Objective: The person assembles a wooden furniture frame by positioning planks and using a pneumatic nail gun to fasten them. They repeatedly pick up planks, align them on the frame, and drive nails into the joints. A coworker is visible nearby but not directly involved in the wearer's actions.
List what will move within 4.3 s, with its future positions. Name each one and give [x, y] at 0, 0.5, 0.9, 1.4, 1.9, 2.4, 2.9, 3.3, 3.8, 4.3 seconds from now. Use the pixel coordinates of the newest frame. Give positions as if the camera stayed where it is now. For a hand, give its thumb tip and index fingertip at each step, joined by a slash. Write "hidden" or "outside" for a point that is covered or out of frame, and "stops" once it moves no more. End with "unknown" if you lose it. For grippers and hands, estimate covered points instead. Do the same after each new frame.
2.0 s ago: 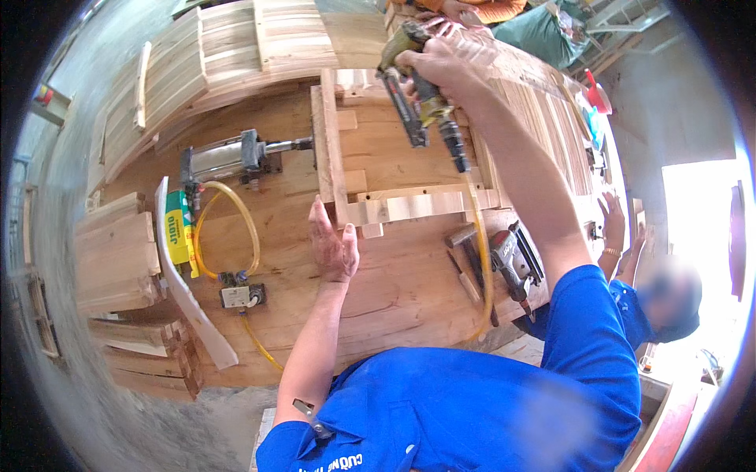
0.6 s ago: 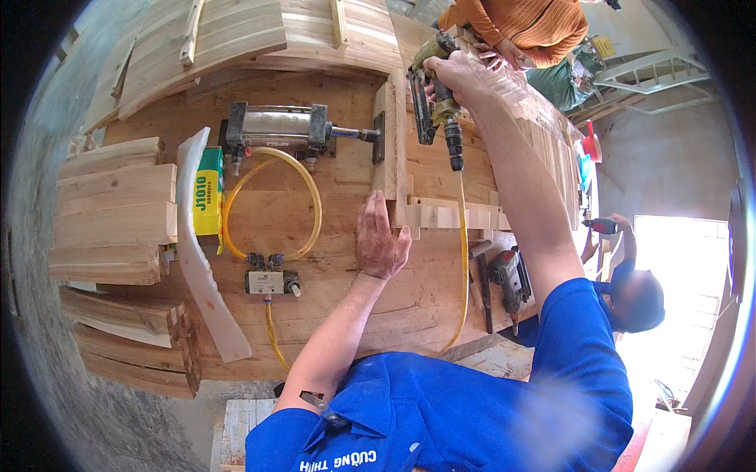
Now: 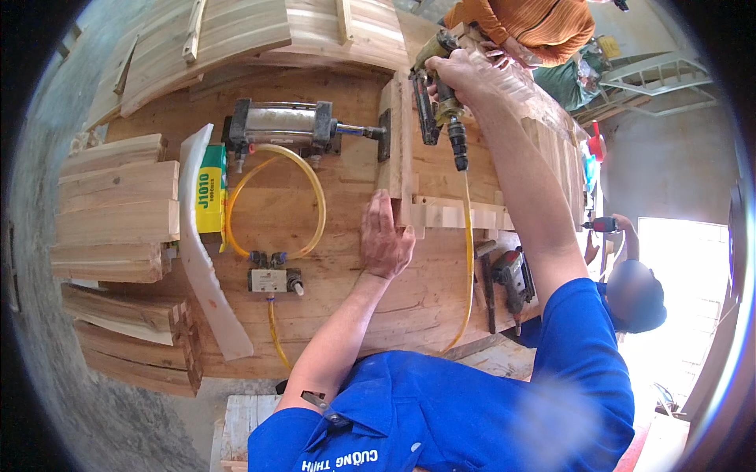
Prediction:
yellow pneumatic nail gun: [437, 88] [471, 120] [456, 230] [441, 234] [446, 236] [478, 254] [453, 289] [449, 291] [445, 298] [445, 298]
wooden panel with batten: [201, 35] [201, 35] [201, 35] [201, 35] [201, 35] [201, 35] [201, 35] [201, 35] [201, 35] [204, 19]
left hand: [406, 229]/[383, 192] [409, 229]/[385, 191] [399, 223]/[384, 189] [398, 222]/[385, 190] [399, 220]/[383, 187] [398, 221]/[385, 188] [397, 245]/[393, 224] [176, 98]/[180, 94] [180, 66]/[189, 81] [124, 97]/[122, 125]
right hand: [426, 62]/[430, 69] [463, 94]/[468, 98] [456, 216]/[469, 208] [438, 220]/[455, 213] [440, 220]/[456, 213] [474, 255]/[486, 223] [450, 313]/[448, 296] [455, 314]/[457, 311] [452, 316]/[454, 309] [278, 63]/[272, 73]

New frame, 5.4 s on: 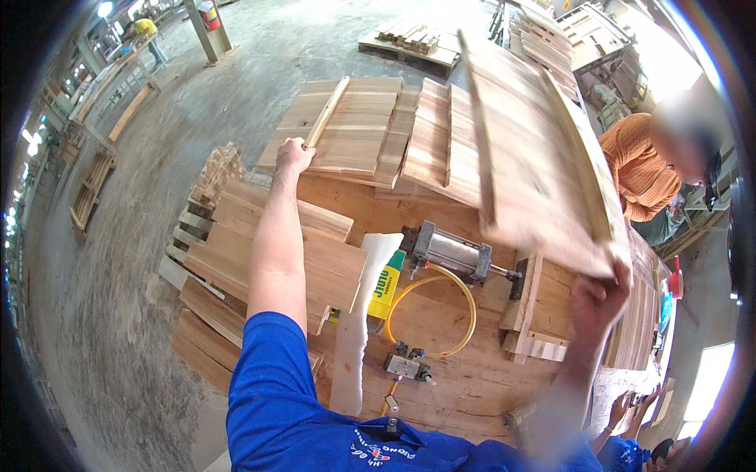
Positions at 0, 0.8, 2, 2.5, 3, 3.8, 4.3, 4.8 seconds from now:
wooden panel with batten: [543, 159] [546, 278] outside outside [607, 415] hidden [618, 470] [606, 411]
wooden panel with batten: [333, 125] [353, 129] [370, 154] stops
left hand: [314, 149]/[304, 146] [342, 157]/[332, 147] [445, 463]/[454, 447] outside outside unknown
right hand: [616, 259]/[609, 251] [594, 369]/[586, 361] [604, 424]/[588, 417] [595, 398]/[584, 369] [616, 364]/[612, 358] [614, 458]/[571, 448] [582, 408]/[574, 384] [613, 405]/[606, 387]

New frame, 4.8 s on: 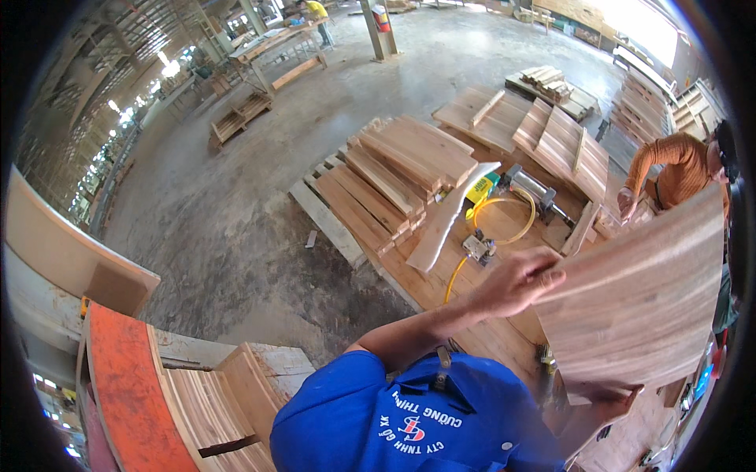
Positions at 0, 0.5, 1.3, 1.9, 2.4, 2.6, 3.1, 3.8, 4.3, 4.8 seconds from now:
wooden panel with batten: [632, 301] [639, 383] [641, 375] [621, 276] [620, 275] [617, 270] [616, 273] [616, 272] [612, 274] [608, 267]
left hand: [561, 276]/[559, 271] [579, 355]/[585, 341] [581, 343]/[602, 314] [584, 249]/[575, 240] [582, 251]/[574, 244] [582, 251]/[573, 243] [583, 251]/[576, 247] [580, 255]/[574, 251] [573, 243]/[576, 237] [555, 283]/[573, 257]
right hand: [642, 384]/[637, 369] [621, 456]/[622, 443] [626, 452]/[626, 444] [658, 317]/[655, 319] [657, 312]/[655, 314] [655, 309]/[653, 309] [655, 316]/[654, 317] [655, 316]/[654, 317] [650, 315]/[651, 317] [624, 343]/[639, 316]

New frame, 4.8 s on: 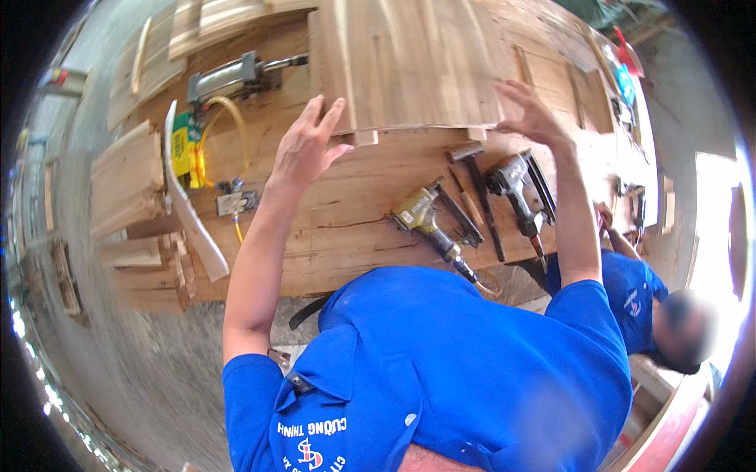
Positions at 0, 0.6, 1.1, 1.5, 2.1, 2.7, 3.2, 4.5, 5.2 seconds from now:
wooden panel with batten: [404, 61] [418, 66] [416, 60] [413, 55] [409, 52] [411, 52] [412, 54] [440, 67] [445, 66]
left hand: [346, 142]/[340, 98] [335, 127]/[337, 92] [340, 130]/[339, 94] [338, 129]/[338, 94] [345, 129]/[343, 96] [340, 127]/[343, 96] [336, 126]/[341, 95] [343, 129]/[337, 111] [442, 123]/[444, 89]
right hand: [502, 120]/[499, 80] [498, 124]/[493, 87] [499, 125]/[496, 87] [505, 125]/[498, 86] [509, 130]/[504, 90] [507, 129]/[503, 90] [505, 127]/[500, 89] [534, 159]/[536, 146] [511, 210]/[523, 187]

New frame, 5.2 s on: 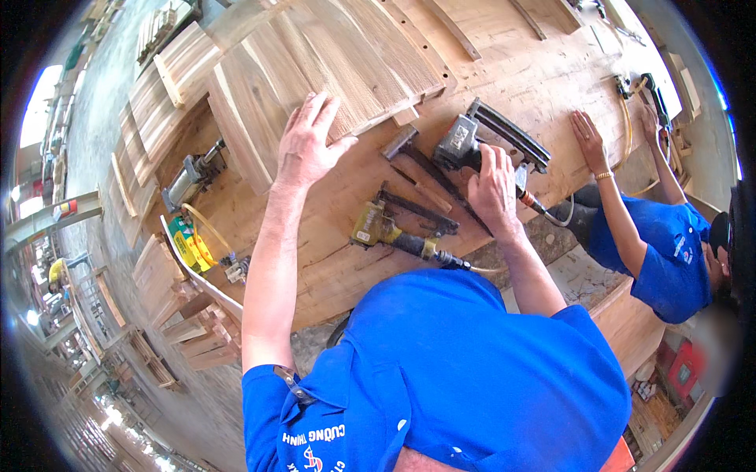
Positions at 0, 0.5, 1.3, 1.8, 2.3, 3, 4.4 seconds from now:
dark gray pneumatic nail gun: [487, 147] [486, 148] [489, 155] [503, 144] [476, 81] [461, 59] outside
wooden panel with batten: [319, 80] [325, 91] [330, 86] [332, 64] [312, 75] [304, 77] [292, 88]
left hand: [351, 133]/[335, 101] [250, 30]/[235, 40] outside/[322, 3] [338, 104]/[319, 66] [327, 150]/[314, 111] [329, 151]/[316, 112] [277, 186]/[253, 182]
right hand: [482, 176]/[482, 145] [478, 179]/[483, 138] [474, 186]/[481, 142] [495, 166]/[505, 126] [458, 78]/[469, 50] [440, 55]/[452, 28] [264, 3]/outside

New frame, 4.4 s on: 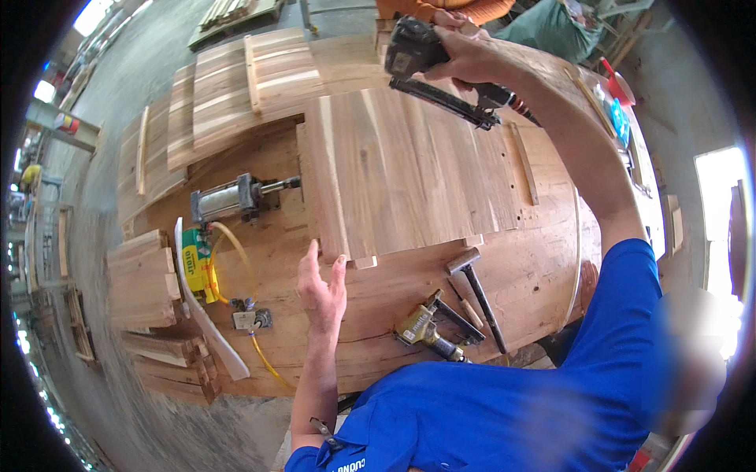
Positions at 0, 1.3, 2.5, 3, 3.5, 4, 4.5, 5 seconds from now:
dark gray pneumatic nail gun: [439, 71] [393, 231] [535, 304] [542, 308] stops
wooden panel with batten: [402, 172] [392, 155] [412, 175] [412, 175] [409, 170] [441, 150] [542, 123] [610, 158]
rectangular wooden frame: hidden hidden hidden hidden hidden [421, 209] [518, 163] [598, 152]
left hand: [343, 258]/[314, 241] [339, 251]/[335, 245] [251, 307]/[250, 313] [300, 277]/[298, 272] [318, 202]/[313, 204] [301, 196]/[302, 188] [580, 119]/[519, 104] [662, 226]/[632, 154]
right hand: [428, 75]/[424, 47] [390, 239]/[375, 198] [526, 314]/[532, 285] [504, 277]/[499, 266] [468, 217]/[454, 221] [493, 190]/[488, 191] [549, 192]/[511, 189] [569, 174]/[608, 183]

